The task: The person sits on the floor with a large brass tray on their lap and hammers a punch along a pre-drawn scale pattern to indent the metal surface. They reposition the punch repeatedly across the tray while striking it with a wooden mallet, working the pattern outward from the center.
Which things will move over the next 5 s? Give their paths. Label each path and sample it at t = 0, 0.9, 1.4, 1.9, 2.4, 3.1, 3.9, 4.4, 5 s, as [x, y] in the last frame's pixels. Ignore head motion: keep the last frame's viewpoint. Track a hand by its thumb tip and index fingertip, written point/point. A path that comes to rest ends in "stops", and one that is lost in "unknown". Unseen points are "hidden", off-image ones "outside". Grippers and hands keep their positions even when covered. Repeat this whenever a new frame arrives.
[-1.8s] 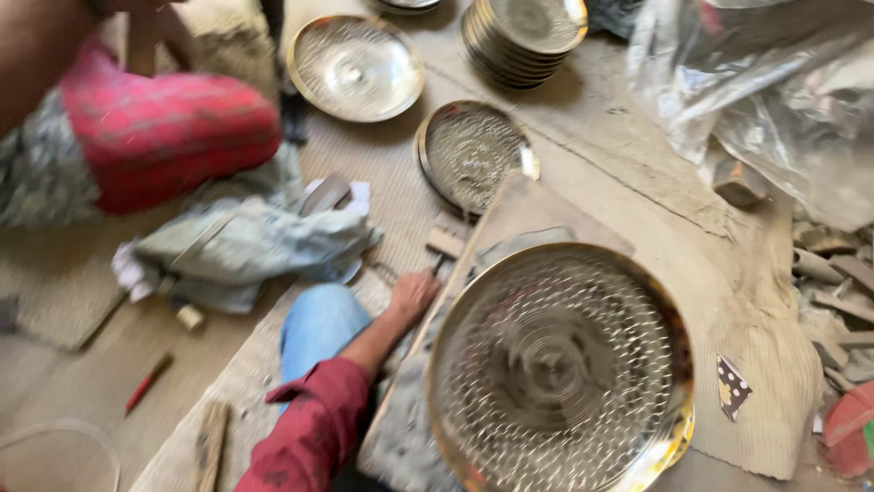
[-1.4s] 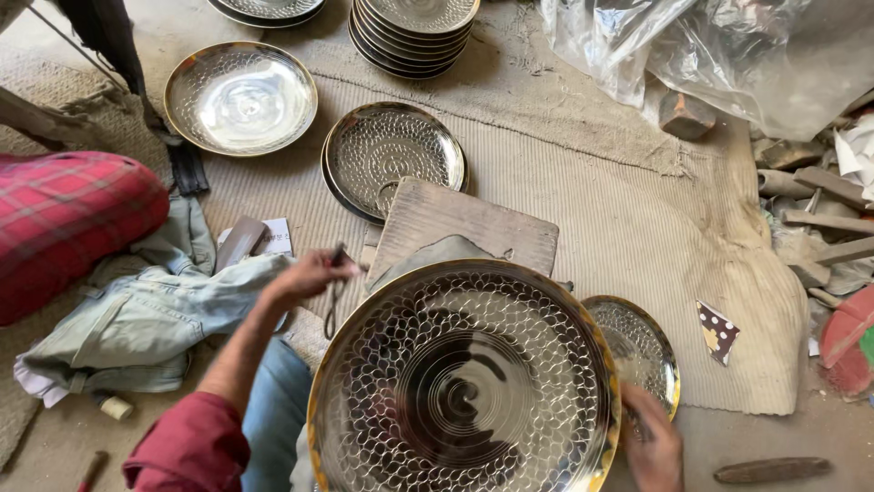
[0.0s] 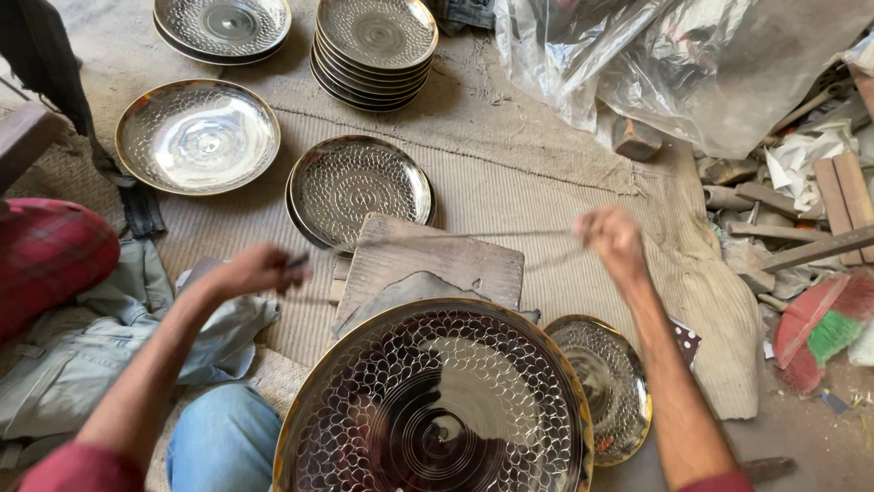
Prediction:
braided rope loop: [464, 236] [446, 368] [517, 401] [486, 366] [487, 391] [473, 392] stops
red-banded metal punch: [295, 262] [239, 343] [396, 343] [369, 325] [369, 317] [370, 388] [424, 469] [461, 484] outside
left hand: [316, 275]/[307, 284] [266, 359]/[256, 355] [405, 354]/[399, 320] [381, 342]/[362, 326] [381, 330]/[359, 324] [364, 412]/[375, 375] outside/[431, 450] outside/[472, 459] outside/[504, 474]
right hand: [581, 218]/[588, 232] [608, 387]/[604, 374] [649, 369]/[630, 348] [546, 436]/[542, 418] [599, 431]/[607, 426] outside outside outside outside

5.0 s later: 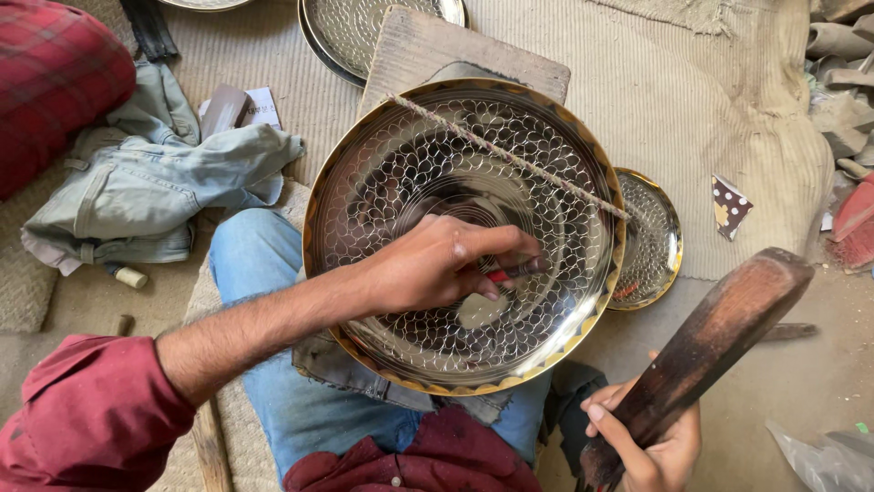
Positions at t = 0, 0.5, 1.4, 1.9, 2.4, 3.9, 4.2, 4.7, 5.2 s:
red-banded metal punch: [511, 273] [523, 284] [475, 266] [472, 270] [530, 302] [449, 250] [445, 266] [471, 252] [494, 266]
dark wooden mallet: [696, 362] [710, 358] [574, 258] [579, 272] [623, 361] [557, 229] [543, 250] [740, 174] [630, 242]
left hand: [502, 292]/[535, 249] [503, 297]/[552, 271] [471, 275]/[479, 240] [480, 272]/[489, 236] [500, 307]/[561, 294] [451, 274]/[451, 232] [454, 271]/[442, 238] [470, 275]/[476, 237] [487, 284]/[511, 242]
right hand: [602, 408]/[655, 352] [618, 407]/[682, 373] [643, 330]/[620, 248] [655, 334]/[636, 255] [586, 395]/[657, 362] [629, 293]/[597, 197] [636, 296]/[583, 209] [660, 280]/[742, 186] [621, 332]/[637, 239]

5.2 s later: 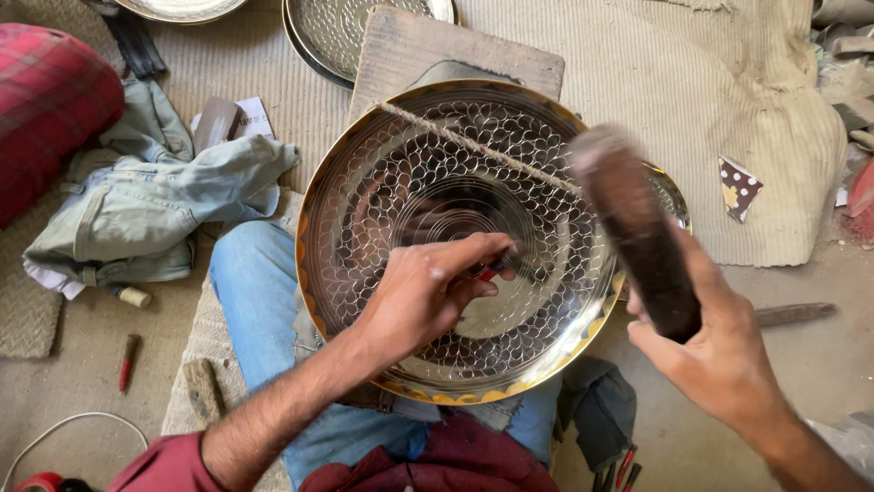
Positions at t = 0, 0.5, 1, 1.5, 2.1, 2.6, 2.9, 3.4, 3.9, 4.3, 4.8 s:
red-banded metal punch: [497, 265] [518, 299] [523, 353] [538, 291] [539, 301] [479, 242] [496, 251] [492, 252] [459, 267] [438, 249] [467, 245]
dark wooden mallet: [638, 232] [602, 336] [627, 423] [618, 368] [689, 359] [674, 191] [769, 170] [680, 173] [552, 238] [599, 149] [573, 203]
left hand: [490, 284]/[513, 240] [496, 313]/[545, 282] [495, 354]/[553, 370] [514, 301]/[571, 279] [508, 308]/[567, 296] [474, 259]/[488, 211] [476, 271]/[503, 226] [474, 273]/[496, 231] [468, 269]/[460, 233] [463, 265]/[436, 236] [476, 269]/[462, 230]
right hand: [633, 326]/[645, 229] [619, 383]/[645, 352] [567, 395]/[586, 393] [546, 387]/[583, 370] [598, 379]/[640, 356] [653, 294]/[706, 202] [691, 267]/[715, 257] [643, 282]/[693, 182] [641, 284]/[599, 193] [649, 238]/[650, 120] [694, 276]/[622, 180]

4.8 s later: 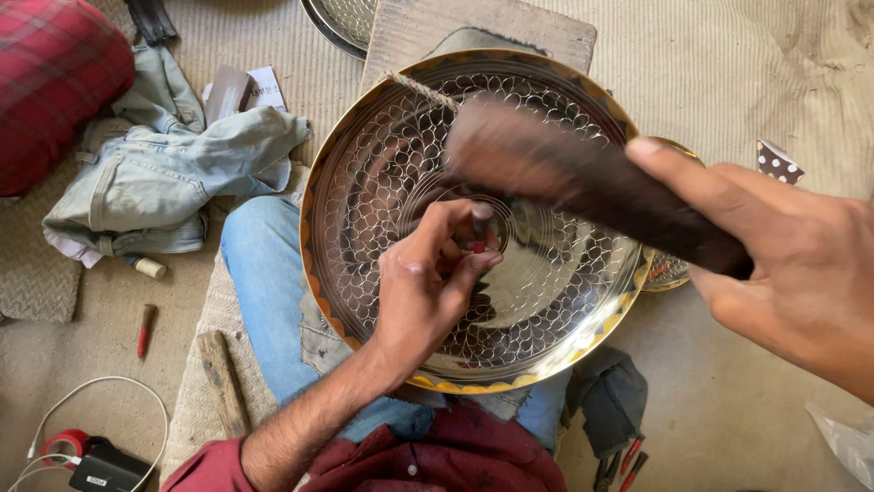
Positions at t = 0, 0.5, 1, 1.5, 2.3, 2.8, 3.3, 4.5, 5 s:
red-banded metal punch: [481, 230] [530, 255] [556, 296] [517, 232] [482, 238] [544, 280] [527, 252] [443, 256] [480, 241]
dark wooden mallet: [598, 187] [638, 262] [682, 347] [684, 341] [603, 239] [744, 318] [651, 280] [549, 222] [745, 242]
left hand: [489, 255]/[476, 213] [517, 276]/[550, 234] [521, 304]/[585, 285] [516, 248]/[545, 205] [484, 251]/[487, 197] [518, 296]/[579, 268] [497, 276]/[545, 232] [452, 255]/[428, 237] [494, 258]/[499, 212]
right hand: [727, 272]/[655, 164] [673, 332]/[719, 238] [606, 374]/[679, 345] [603, 363]/[662, 333] [689, 296]/[673, 198] [656, 363]/[752, 311] [646, 342]/[686, 269] [692, 255]/[580, 164] [640, 387]/[718, 271]

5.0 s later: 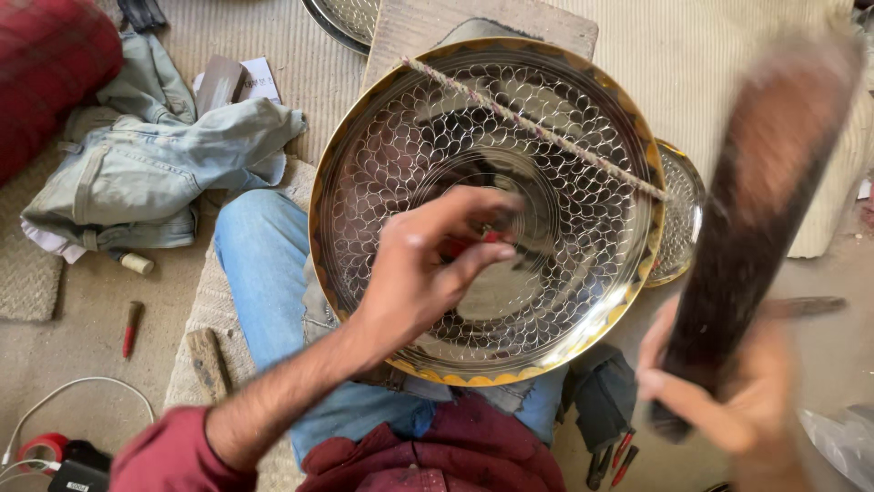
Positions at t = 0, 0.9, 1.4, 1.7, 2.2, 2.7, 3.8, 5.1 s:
red-banded metal punch: [492, 232] [565, 293] [567, 285] [565, 285] [557, 297] hidden [319, 104] [327, 158]
dark wooden mallet: [751, 232] [627, 342] [635, 345] [743, 364] [616, 338] [710, 364] [560, 417] [575, 437]
left hand: [505, 249]/[512, 203] [535, 304]/[605, 281] [530, 292]/[599, 283] [535, 296]/[598, 268] [525, 312]/[596, 290] outside [332, 122]/[298, 135] [331, 164]/[297, 188]
right hand: [648, 376]/[725, 261] [614, 389]/[666, 364] [593, 386]/[659, 352] [620, 385]/[723, 364] [599, 389]/[644, 352] [601, 396]/[672, 369] [593, 409]/[589, 356] [660, 223]/[658, 176]

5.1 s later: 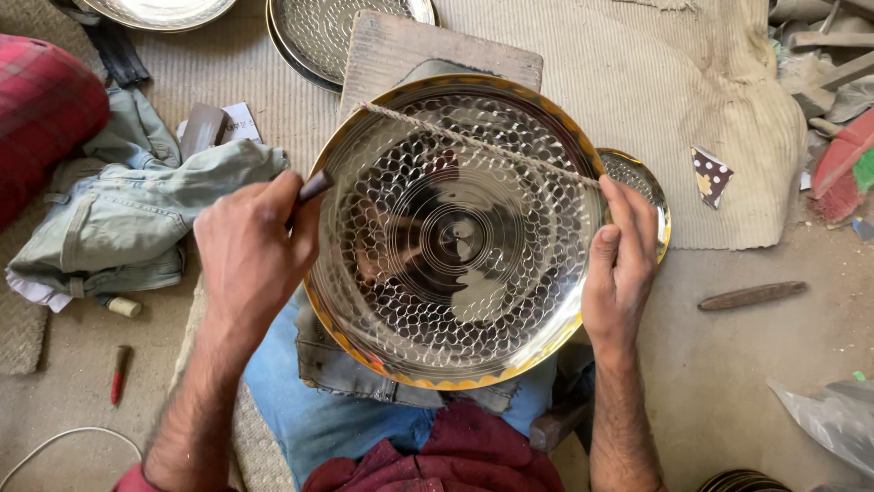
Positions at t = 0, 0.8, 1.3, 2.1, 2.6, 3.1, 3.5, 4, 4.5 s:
red-banded metal punch: [311, 187] [439, 214] [473, 220] [503, 246] [518, 261] [521, 274] [491, 249] [461, 237] [521, 279]
dark wooden mallet: [560, 424] [557, 419] [714, 404] [711, 345] [712, 334] [724, 369] [605, 259] [584, 191] [623, 314]
left hand: [315, 192]/[286, 216] [433, 249]/[435, 217] [472, 249]/[481, 201] [494, 273]/[522, 219] [505, 285]/[542, 238] [499, 292]/[546, 254] [476, 265]/[502, 224] [464, 259]/[461, 215] [489, 285]/[544, 264]
right hand: [610, 220]/[606, 180] [593, 419]/[569, 377] [625, 389]/[639, 370] [610, 428]/[645, 359] [609, 402]/[667, 361] [623, 436]/[601, 394] [637, 328]/[655, 260] [637, 273]/[640, 180] [600, 363]/[647, 306]

